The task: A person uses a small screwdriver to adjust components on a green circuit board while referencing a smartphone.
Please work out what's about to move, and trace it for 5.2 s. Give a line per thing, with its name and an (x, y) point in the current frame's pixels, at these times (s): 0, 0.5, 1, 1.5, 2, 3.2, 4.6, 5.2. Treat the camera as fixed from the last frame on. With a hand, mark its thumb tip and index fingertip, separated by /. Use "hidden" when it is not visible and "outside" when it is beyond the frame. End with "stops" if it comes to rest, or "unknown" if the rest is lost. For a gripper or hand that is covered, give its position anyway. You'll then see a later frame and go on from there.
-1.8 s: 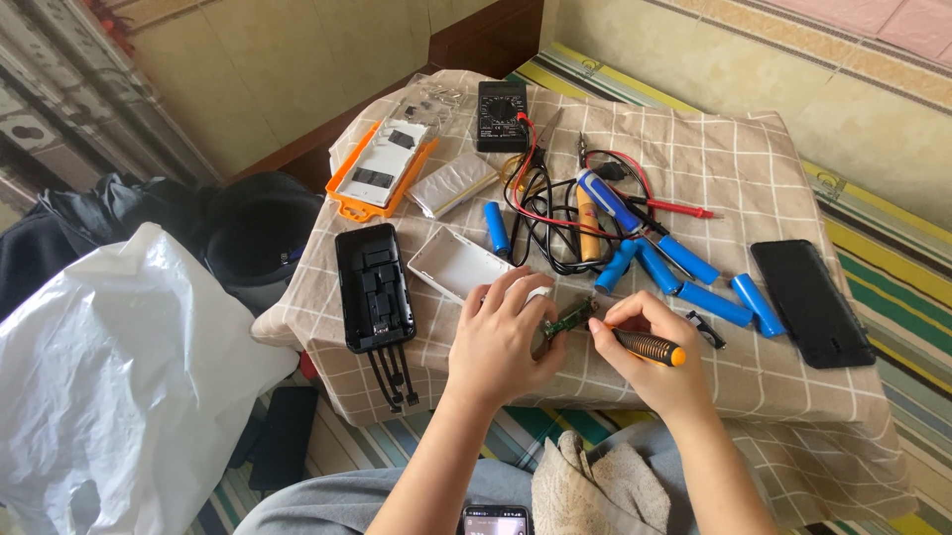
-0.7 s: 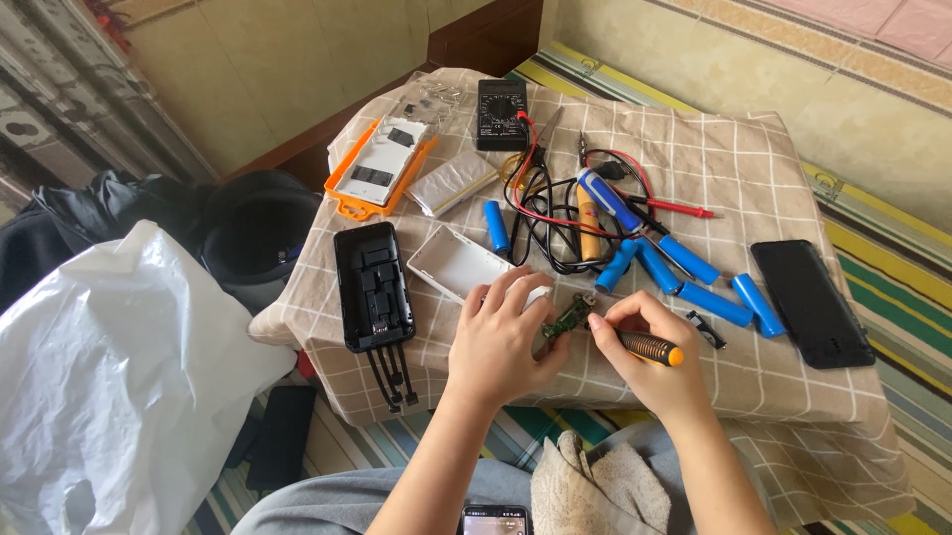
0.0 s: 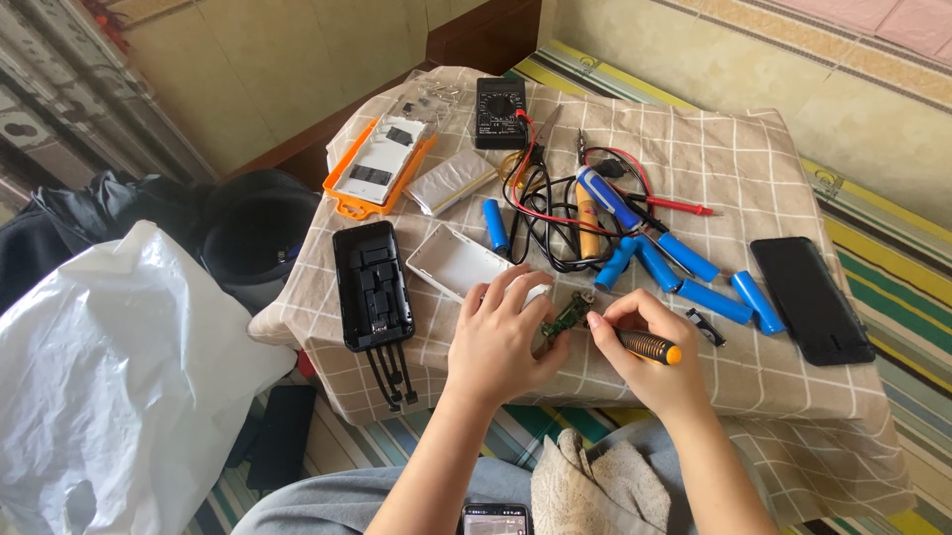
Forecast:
orange and black screwdriver: (640, 342) (640, 343) (640, 343) (640, 343) (640, 344) (636, 342) (613, 344) (614, 344)
left hand: (562, 333)/(542, 329) (562, 333)/(542, 329) (563, 333)/(542, 328) (562, 334)/(541, 328) (562, 333)/(542, 329) (562, 334)/(541, 328) (563, 336)/(552, 312) (562, 336)/(549, 316)
right hand: (589, 317)/(607, 328) (587, 318)/(605, 329) (587, 316)/(605, 327) (588, 317)/(605, 327) (587, 316)/(602, 327) (586, 314)/(600, 315) (578, 338)/(582, 327) (580, 333)/(581, 322)

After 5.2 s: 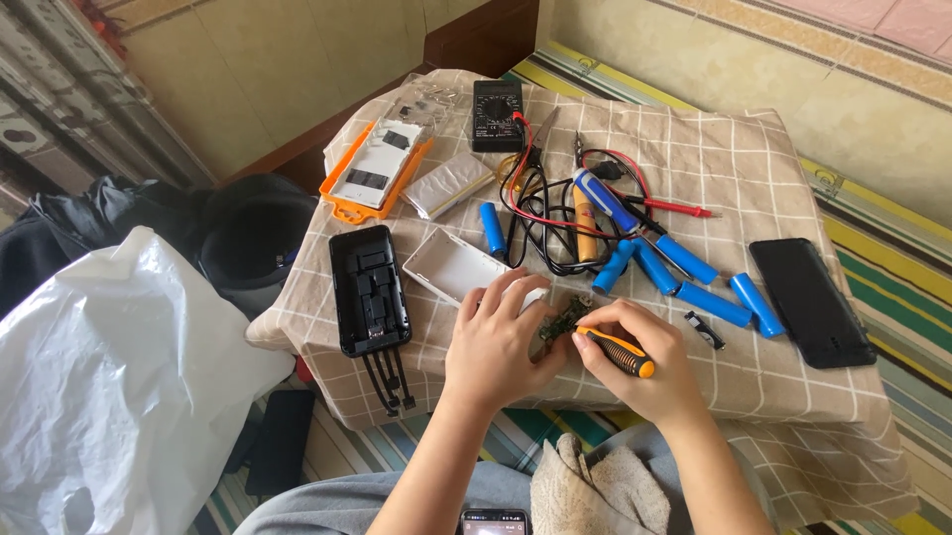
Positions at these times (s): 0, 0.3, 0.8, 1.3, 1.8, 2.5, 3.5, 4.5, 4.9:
orange and black screwdriver: (611, 348) (614, 348) (617, 344) (622, 338) (626, 346) (619, 350) (623, 356) (632, 358) (625, 361)
right hand: (576, 337)/(578, 326) (582, 335)/(582, 331) (580, 327)/(581, 328) (587, 322)/(588, 326) (598, 330)/(599, 335) (586, 332)/(590, 338) (595, 335)/(599, 340) (613, 356)/(632, 364) (606, 360)/(624, 369)

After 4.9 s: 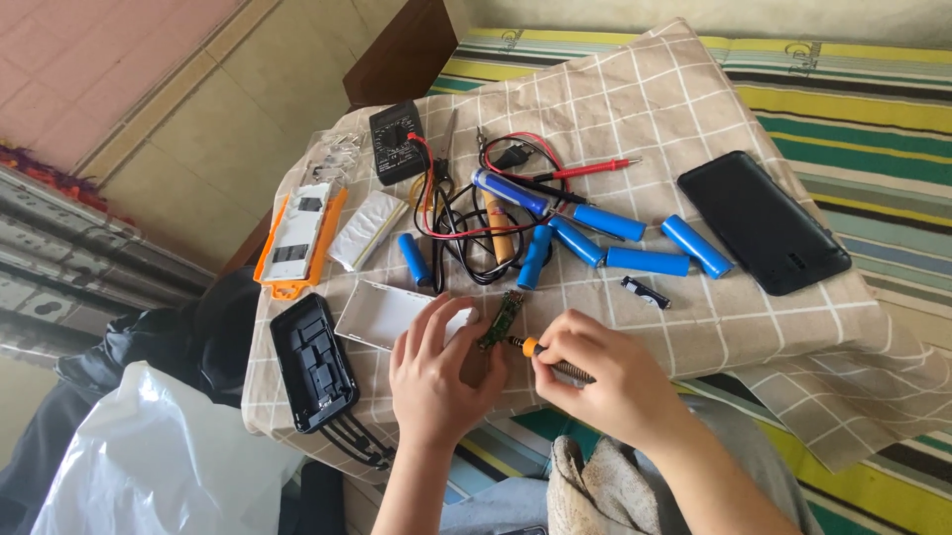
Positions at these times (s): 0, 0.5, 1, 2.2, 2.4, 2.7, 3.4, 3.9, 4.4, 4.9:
right hand: (539, 364)/(555, 371) (535, 365)/(545, 363) (533, 361)/(548, 357) (530, 355)/(564, 362) (521, 376)/(556, 379) (526, 361)/(570, 364) (528, 354)/(583, 385) (527, 355)/(578, 393) (535, 345)/(585, 387) (525, 355)/(571, 399)

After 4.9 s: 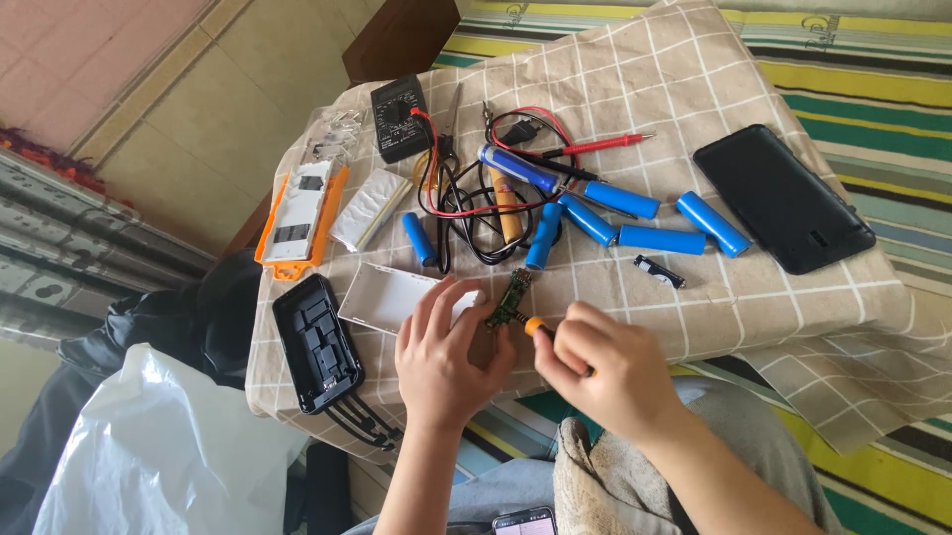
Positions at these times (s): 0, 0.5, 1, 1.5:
right hand: (534, 335)/(581, 380) (550, 320)/(598, 363) (530, 338)/(580, 381) (538, 328)/(579, 343)

